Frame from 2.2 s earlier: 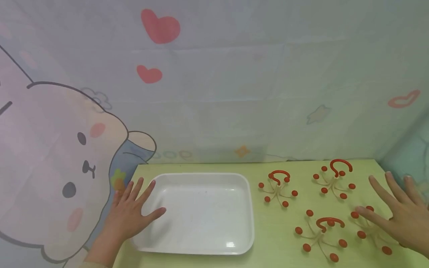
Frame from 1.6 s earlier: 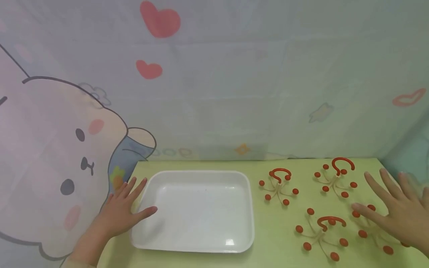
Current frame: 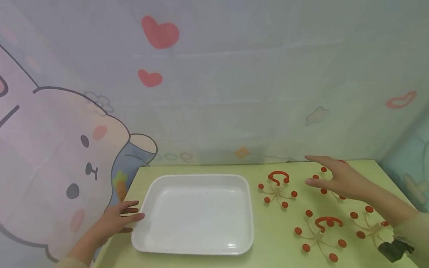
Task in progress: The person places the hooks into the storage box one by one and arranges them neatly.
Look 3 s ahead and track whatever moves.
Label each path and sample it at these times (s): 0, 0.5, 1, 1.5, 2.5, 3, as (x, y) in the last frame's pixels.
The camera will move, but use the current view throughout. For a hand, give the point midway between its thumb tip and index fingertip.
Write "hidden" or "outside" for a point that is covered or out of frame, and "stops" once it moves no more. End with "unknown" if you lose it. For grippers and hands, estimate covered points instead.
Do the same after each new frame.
cream six-arm hanger with red hook: (278, 190) (278, 190) (278, 190) (278, 189) (264, 175) (235, 179)
left hand: (144, 204) (146, 207) (146, 211) stops
right hand: (299, 167) (284, 168) (277, 171) (274, 172) (262, 157) (234, 160)

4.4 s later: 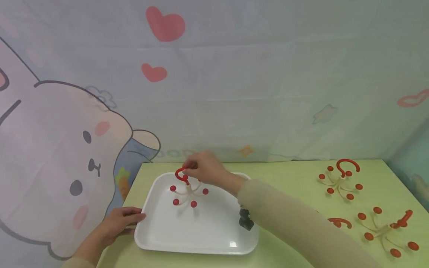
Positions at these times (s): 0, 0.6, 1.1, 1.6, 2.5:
right hand: (184, 170) (178, 174) (177, 174) (179, 174) (210, 173)

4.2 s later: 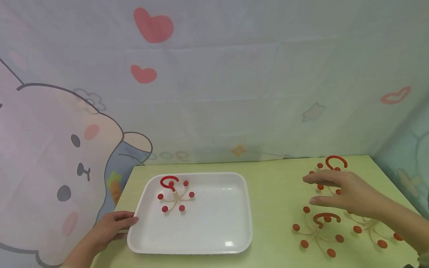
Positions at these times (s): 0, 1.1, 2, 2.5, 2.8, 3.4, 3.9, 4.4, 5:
cream six-arm hanger with red hook: (317, 231) (317, 231) (313, 226) (303, 206) (292, 194) (259, 184) (235, 185) (221, 190) (215, 193)
right hand: (301, 187) (314, 209) (313, 207) (305, 188) (293, 176) (258, 164) (233, 166) (216, 172) (209, 176)

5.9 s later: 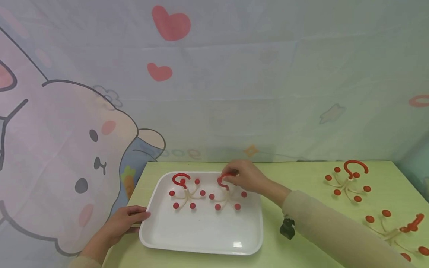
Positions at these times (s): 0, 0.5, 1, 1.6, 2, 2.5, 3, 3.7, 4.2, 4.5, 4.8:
right hand: (221, 176) (221, 177) (230, 174) (263, 168) (284, 166) (312, 165) (332, 165) (344, 159) (341, 159) (342, 160) (344, 162)

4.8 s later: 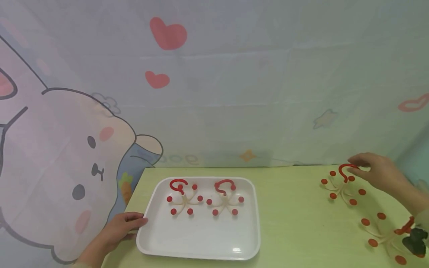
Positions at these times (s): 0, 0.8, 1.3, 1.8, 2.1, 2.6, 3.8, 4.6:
cream six-arm hanger with red hook: (343, 185) (334, 184) (317, 180) (294, 180) (284, 181) (260, 186) (206, 209) (191, 218)
right hand: (338, 165) (330, 166) (316, 160) (293, 156) (278, 156) (252, 159) (197, 184) (180, 196)

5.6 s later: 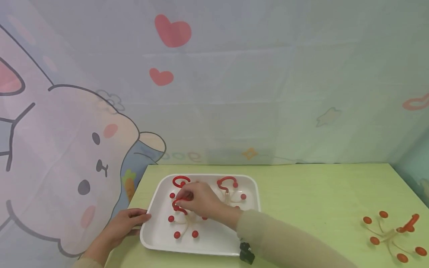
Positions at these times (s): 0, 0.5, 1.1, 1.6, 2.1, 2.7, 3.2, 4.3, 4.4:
right hand: (178, 198) (175, 200) (181, 199) (194, 198) (212, 198) (237, 196) (262, 192) (320, 182) (327, 183)

